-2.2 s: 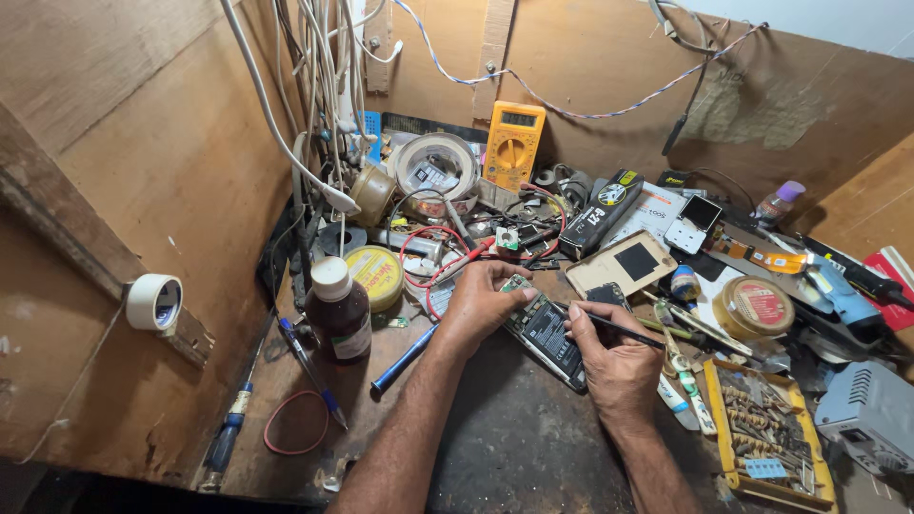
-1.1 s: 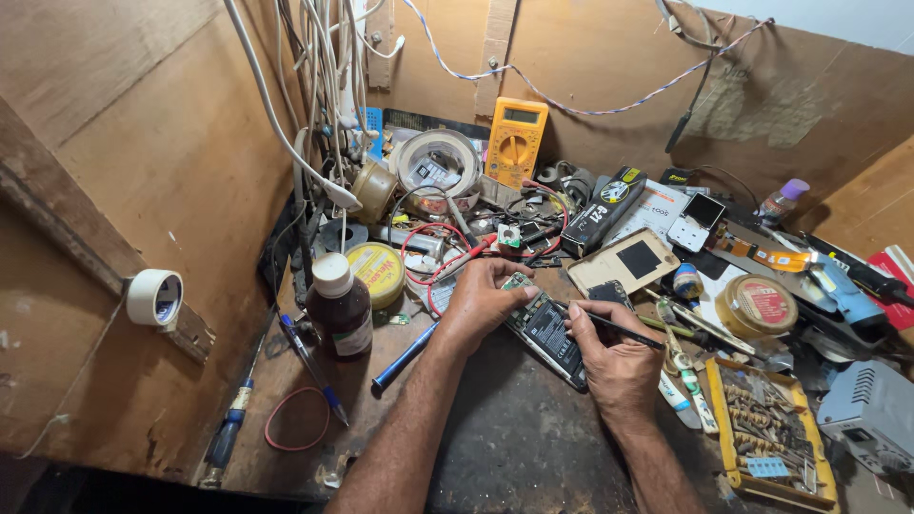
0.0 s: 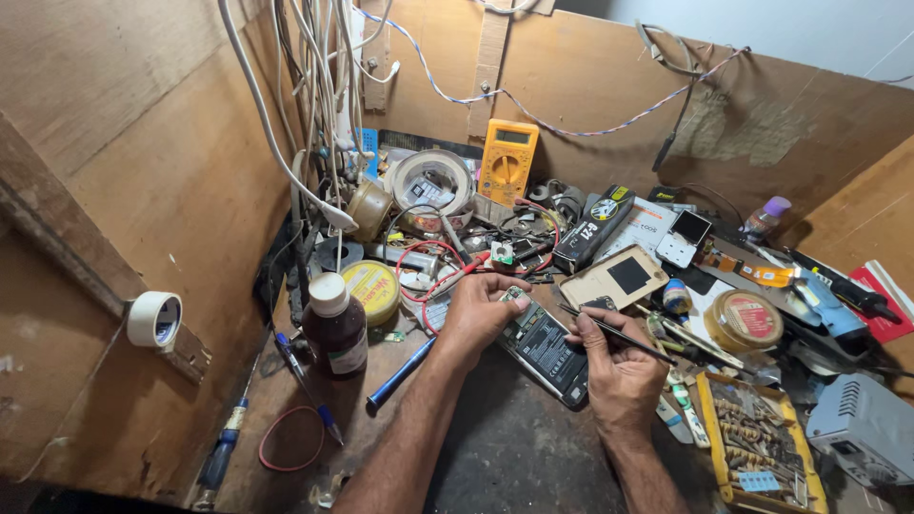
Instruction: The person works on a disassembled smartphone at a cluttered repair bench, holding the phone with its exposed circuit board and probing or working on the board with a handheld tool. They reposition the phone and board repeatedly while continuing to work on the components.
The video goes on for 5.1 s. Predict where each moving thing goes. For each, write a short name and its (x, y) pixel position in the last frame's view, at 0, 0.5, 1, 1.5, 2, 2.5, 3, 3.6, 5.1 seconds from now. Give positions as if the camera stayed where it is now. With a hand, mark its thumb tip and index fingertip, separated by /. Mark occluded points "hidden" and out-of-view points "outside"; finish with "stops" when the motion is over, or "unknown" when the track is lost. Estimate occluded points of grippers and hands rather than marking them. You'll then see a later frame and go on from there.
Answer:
black tweezers: (618, 334) (621, 325) (619, 308) (606, 334) (601, 333) (599, 334) (601, 333) stops
right hand: (583, 320)/(584, 311) (592, 315)/(589, 311) (594, 302)/(594, 291) (571, 320)/(575, 318) (565, 322)/(571, 321) (564, 321)/(568, 321) (567, 321)/(572, 319) (565, 321)/(570, 318) (574, 316)/(578, 311)

